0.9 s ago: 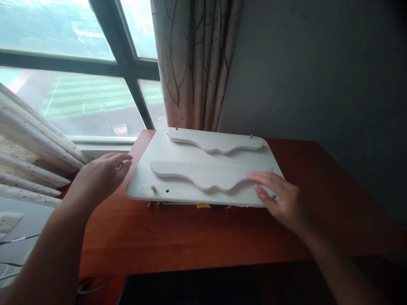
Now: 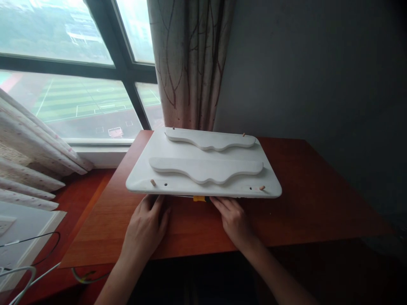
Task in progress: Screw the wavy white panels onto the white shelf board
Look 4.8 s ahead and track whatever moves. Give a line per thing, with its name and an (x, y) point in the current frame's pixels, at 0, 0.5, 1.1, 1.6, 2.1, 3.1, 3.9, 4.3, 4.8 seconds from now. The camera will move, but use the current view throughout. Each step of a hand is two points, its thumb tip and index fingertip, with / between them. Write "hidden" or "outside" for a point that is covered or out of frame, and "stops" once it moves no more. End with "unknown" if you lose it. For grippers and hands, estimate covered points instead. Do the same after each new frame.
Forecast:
wavy white panel: (211, 140) (211, 140) (211, 140) (211, 140) (211, 140) (211, 140) (207, 137) (209, 131) (207, 124)
yellow and black screwdriver: (199, 199) (213, 210) (219, 212) stops
left hand: (168, 208)/(165, 192) (170, 211)/(169, 194) (180, 223)/(185, 209) (122, 188)/(117, 180) (132, 183)/(129, 174) (160, 152)/(157, 143) (169, 141)/(173, 135) (171, 135)/(170, 130) (172, 125)/(169, 123)
right hand: (224, 208)/(208, 196) (242, 218)/(226, 211) (248, 218)/(233, 211) (280, 206)/(274, 194) (280, 188)/(278, 181) (251, 149)/(248, 140) (248, 143)/(243, 134) (248, 134)/(246, 129) (243, 127)/(243, 125)

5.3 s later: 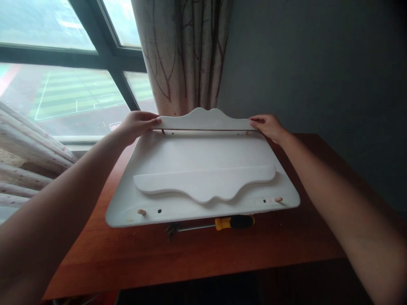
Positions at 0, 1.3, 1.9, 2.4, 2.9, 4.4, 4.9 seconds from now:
left hand: (164, 122)/(162, 121) (163, 131)/(161, 125) (163, 131)/(162, 126) (162, 131)/(162, 126) (162, 131)/(162, 127) (143, 166)/(146, 159) (148, 196)/(155, 184)
right hand: (247, 123)/(247, 120) (251, 129)/(248, 124) (252, 130)/(248, 126) (252, 131)/(248, 127) (251, 132)/(247, 128) (269, 165)/(261, 156) (271, 182)/(262, 171)

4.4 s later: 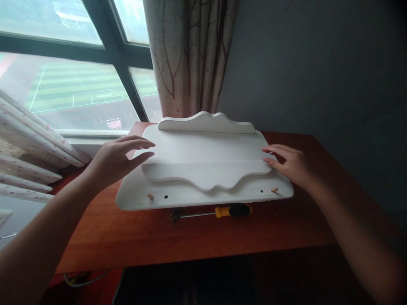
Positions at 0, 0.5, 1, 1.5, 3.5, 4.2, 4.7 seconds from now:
wavy white panel: (208, 174) (211, 173) (212, 164) (210, 156) (210, 175) stops
left hand: (152, 155)/(154, 149) (156, 182)/(162, 171) (154, 171)/(164, 160) (155, 162)/(159, 154) (149, 180)/(153, 171) stops
right hand: (266, 159)/(259, 150) (268, 174)/(260, 164) (270, 166)/(260, 159) (269, 163)/(262, 156) (269, 175)/(258, 168) (270, 177)/(259, 170) (271, 178)/(261, 171)

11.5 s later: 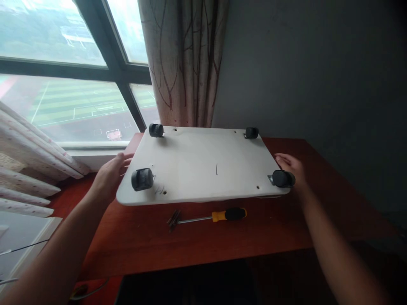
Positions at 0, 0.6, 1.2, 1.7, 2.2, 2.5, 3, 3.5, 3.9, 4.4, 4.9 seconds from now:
yellow and black screwdriver: (217, 217) (217, 217) (218, 218) (226, 221) (231, 225) (233, 226) (233, 226) (233, 226) (233, 228) (241, 230) (263, 237)
single metal screw: hidden hidden hidden hidden hidden hidden (190, 229) (186, 230) (186, 230) (191, 231) (229, 207)
left hand: (121, 153)/(135, 159) (123, 204)/(128, 205) (173, 223)/(171, 217) (175, 221)/(178, 215) (179, 224)/(180, 217) (183, 230)/(185, 222) (188, 231)/(192, 226) (189, 233)/(190, 229) (188, 233)/(189, 229) (189, 234)/(190, 230) (214, 228)/(213, 226)
right hand: (278, 156)/(278, 156) (256, 215)/(247, 209) (238, 222)/(231, 211) (245, 227)/(239, 217) (252, 225)/(247, 216) (257, 223)/(250, 217) (258, 222)/(251, 217) (258, 223)/(251, 217) (257, 225)/(251, 218) (266, 228)/(260, 220) (288, 240)/(283, 217)

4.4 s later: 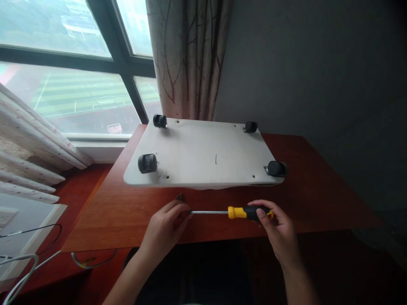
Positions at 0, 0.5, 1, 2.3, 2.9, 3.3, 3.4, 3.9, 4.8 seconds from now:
yellow and black screwdriver: (235, 213) (253, 208) (312, 136) (286, 149) (284, 150) (286, 152) (286, 152) (278, 156) (283, 153)
single metal screw: (189, 213) (225, 192) (262, 170) (259, 177) (257, 176) (257, 176) (257, 177) (258, 179) (257, 176)
left hand: (188, 215)/(189, 212) (210, 210)/(210, 209) (264, 173)/(261, 172) (230, 199)/(237, 195) (225, 207)/(231, 202) (223, 209)/(229, 207) (223, 209)/(229, 207) (226, 206)/(232, 202) (218, 193)/(224, 185)
right hand: (258, 211)/(253, 205) (273, 212)/(269, 190) (321, 106)/(314, 86) (288, 136)/(285, 122) (286, 133)/(288, 123) (288, 133)/(289, 127) (293, 136)/(286, 127) (273, 138)/(278, 136) (287, 137)/(288, 133)

